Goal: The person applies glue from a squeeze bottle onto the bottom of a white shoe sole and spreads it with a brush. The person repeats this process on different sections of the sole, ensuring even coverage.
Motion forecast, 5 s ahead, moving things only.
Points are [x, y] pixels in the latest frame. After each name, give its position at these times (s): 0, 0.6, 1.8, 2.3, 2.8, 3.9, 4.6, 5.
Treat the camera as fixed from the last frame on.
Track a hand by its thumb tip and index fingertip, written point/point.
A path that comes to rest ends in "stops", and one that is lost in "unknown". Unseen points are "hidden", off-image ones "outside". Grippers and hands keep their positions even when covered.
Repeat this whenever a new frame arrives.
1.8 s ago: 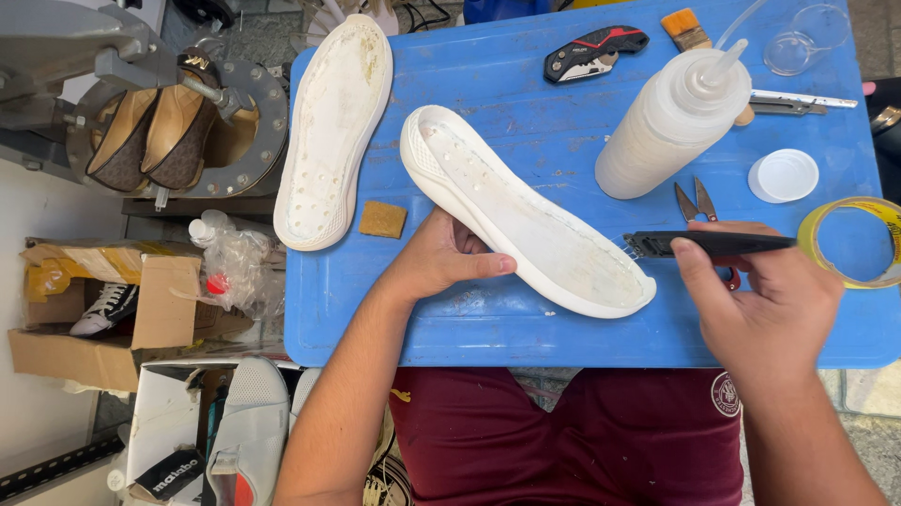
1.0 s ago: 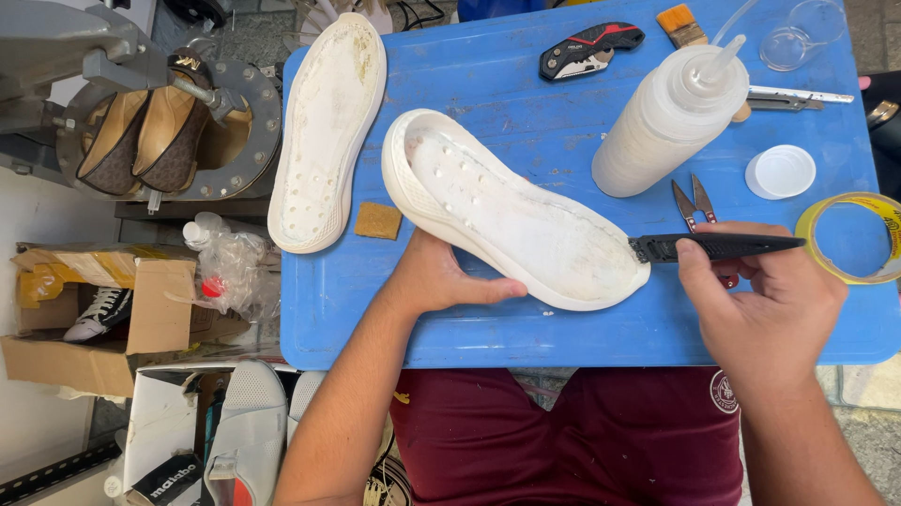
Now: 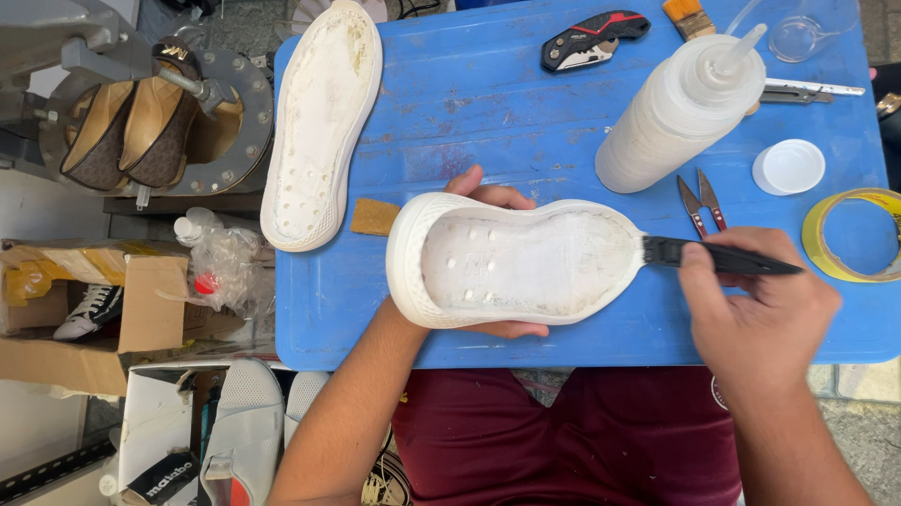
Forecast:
white shoe sole: [514, 263] [511, 257] [506, 242] [504, 243] [527, 234] [506, 273] [494, 254] [487, 255]
black brush: [719, 257] [695, 250] [701, 247] [722, 245] [750, 252] [582, 272] [557, 246] [536, 249]
left hand: [538, 338]/[478, 175] [538, 333]/[477, 174] [531, 318]/[516, 194] [528, 317]/[514, 193] [521, 296]/[488, 152] [443, 339]/[379, 223] [448, 332]/[363, 228] [446, 330]/[360, 226]
right hand: [694, 246]/[710, 249] [675, 261]/[682, 238] [678, 247]/[696, 238] [701, 248]/[720, 254] [750, 255]/[753, 237] [595, 289]/[568, 258] [574, 260]/[542, 236] [555, 265]/[523, 241]

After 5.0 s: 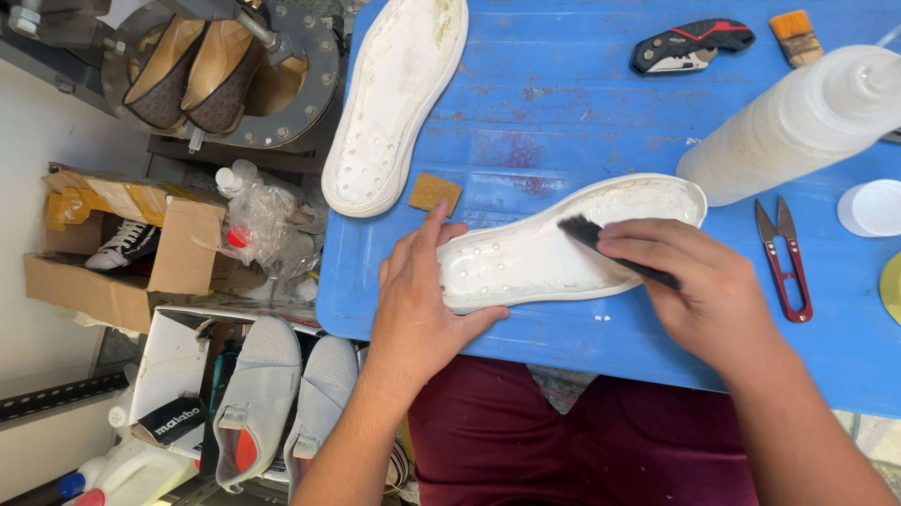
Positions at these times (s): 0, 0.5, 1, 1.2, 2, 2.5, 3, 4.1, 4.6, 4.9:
white shoe sole: [566, 249] [567, 246] [550, 247] [543, 244] [518, 221] [517, 221] [523, 225] [539, 229] stops
black brush: [618, 252] [590, 259] [556, 263] [556, 269] [510, 251] [497, 262] [487, 271] [482, 249] [459, 231] [477, 230]
left hand: [505, 317]/[442, 199] [504, 317]/[440, 199] [474, 322]/[427, 205] [470, 322]/[415, 207] [468, 311]/[385, 207] [469, 311]/[384, 207] [474, 316]/[393, 204] [465, 319]/[412, 217] stops
right hand: [633, 271]/[608, 241] [613, 278]/[581, 250] [583, 283]/[551, 258] [568, 278]/[540, 256] [521, 258]/[492, 243] [503, 272]/[476, 256] [512, 276]/[466, 260] [486, 261]/[489, 236] [465, 238]/[468, 212] [485, 236]/[491, 214]

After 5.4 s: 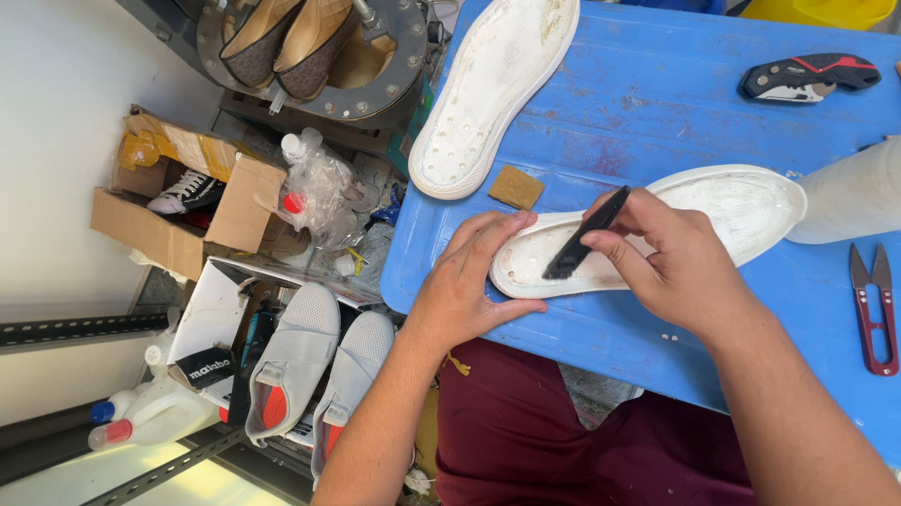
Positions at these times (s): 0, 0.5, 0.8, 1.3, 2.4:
black brush: [586, 235] [609, 238] [628, 233] [651, 233] [685, 235]
right hand: [594, 243]/[599, 220] [619, 244]/[618, 219] [637, 239]/[641, 220] [659, 236]/[662, 217] [693, 236]/[706, 221]

